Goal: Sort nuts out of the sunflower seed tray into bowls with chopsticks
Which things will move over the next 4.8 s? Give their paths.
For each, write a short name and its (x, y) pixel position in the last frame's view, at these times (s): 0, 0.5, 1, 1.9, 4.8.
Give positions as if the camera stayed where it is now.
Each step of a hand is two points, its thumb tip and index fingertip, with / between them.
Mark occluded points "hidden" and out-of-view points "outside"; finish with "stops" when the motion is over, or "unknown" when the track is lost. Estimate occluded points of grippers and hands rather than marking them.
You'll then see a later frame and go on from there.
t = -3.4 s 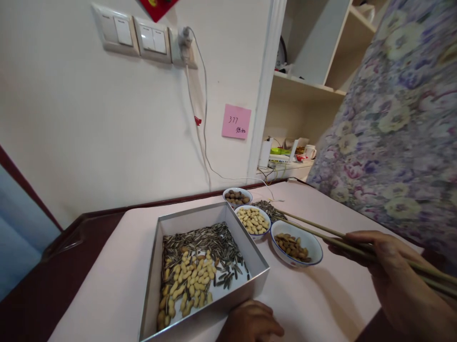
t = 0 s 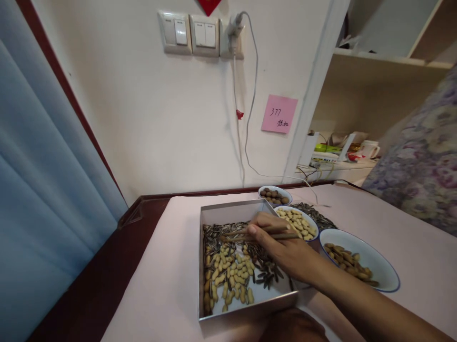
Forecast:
pair of wooden chopsticks: (258, 234) outside (388, 262) (292, 253) (243, 228)
right hand: (250, 224)/(257, 243) outside unknown

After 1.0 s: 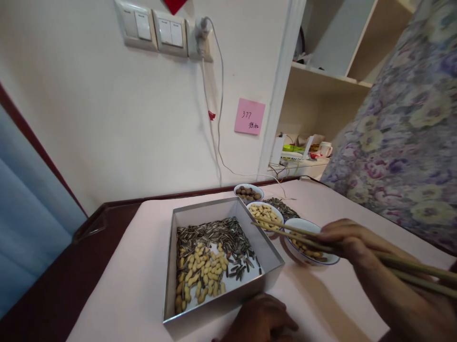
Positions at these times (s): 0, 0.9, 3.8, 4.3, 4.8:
pair of wooden chopsticks: (325, 241) (256, 245) (213, 227) (278, 220) (357, 232)
small tan nut: hidden hidden hidden (215, 227) (285, 215)
left hand: outside/(300, 336) outside unknown

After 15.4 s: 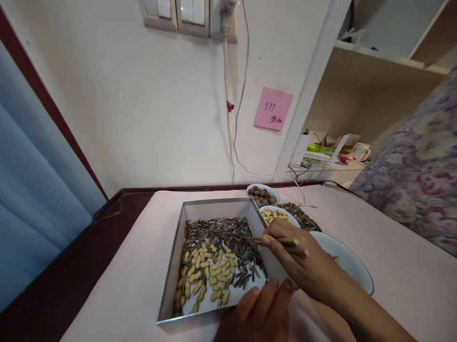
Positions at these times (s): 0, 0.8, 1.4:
pair of wooden chopsticks: (273, 242) (421, 234) (321, 242)
left hand: (287, 310)/(285, 298) (287, 317)/(283, 308) (286, 313)/(283, 305)
right hand: (262, 234)/(269, 252) (423, 218)/(387, 221) (315, 229)/(301, 241)

